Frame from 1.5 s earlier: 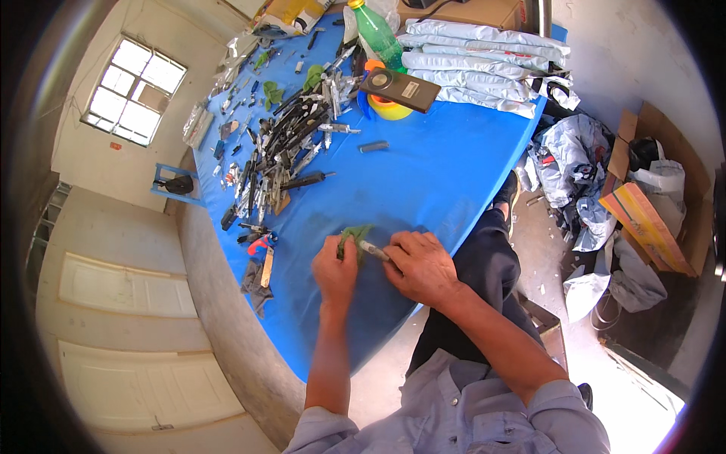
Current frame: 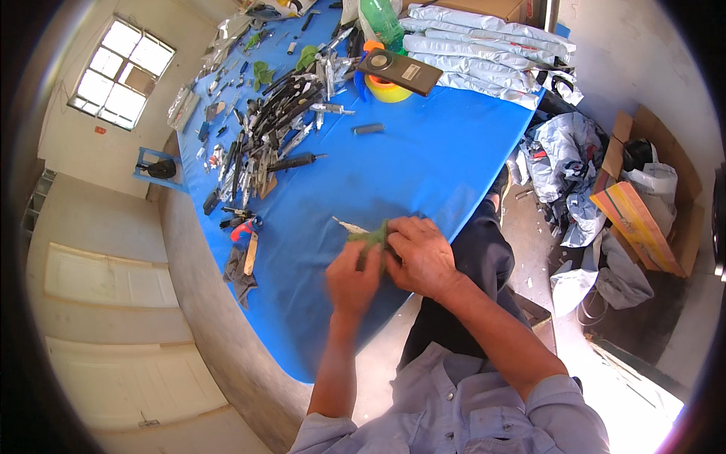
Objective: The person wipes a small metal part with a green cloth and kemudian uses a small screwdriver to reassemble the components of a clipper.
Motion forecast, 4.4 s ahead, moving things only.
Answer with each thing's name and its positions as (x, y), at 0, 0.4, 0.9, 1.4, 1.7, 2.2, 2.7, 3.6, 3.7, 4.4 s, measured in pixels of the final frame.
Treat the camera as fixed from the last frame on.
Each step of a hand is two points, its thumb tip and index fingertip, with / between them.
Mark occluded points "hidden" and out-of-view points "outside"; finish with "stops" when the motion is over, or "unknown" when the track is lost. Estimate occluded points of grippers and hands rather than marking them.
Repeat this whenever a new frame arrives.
green cloth: (372, 238) (367, 220) (372, 231) (357, 234) (371, 226) (368, 240) (359, 225) (368, 227) (371, 228) (377, 233)
metal tool with black handle and thin tip: (365, 233) (373, 240) (365, 234) (373, 239) (367, 235) (380, 240) (382, 240) stops
left hand: (370, 243)/(364, 245) (363, 228)/(358, 229) (375, 236)/(370, 238) (355, 234)/(354, 237) (373, 232)/(369, 235) (365, 239)/(361, 241) (353, 224)/(348, 226) (370, 234)/(361, 233) (374, 237)/(365, 236) (380, 240)/(371, 237)
right hand: (388, 251)/(391, 244) (387, 253)/(392, 247) (389, 254)/(391, 248) (389, 251)/(392, 247) (389, 253)/(393, 248) (392, 252)/(393, 243) (397, 253)/(395, 243) stops

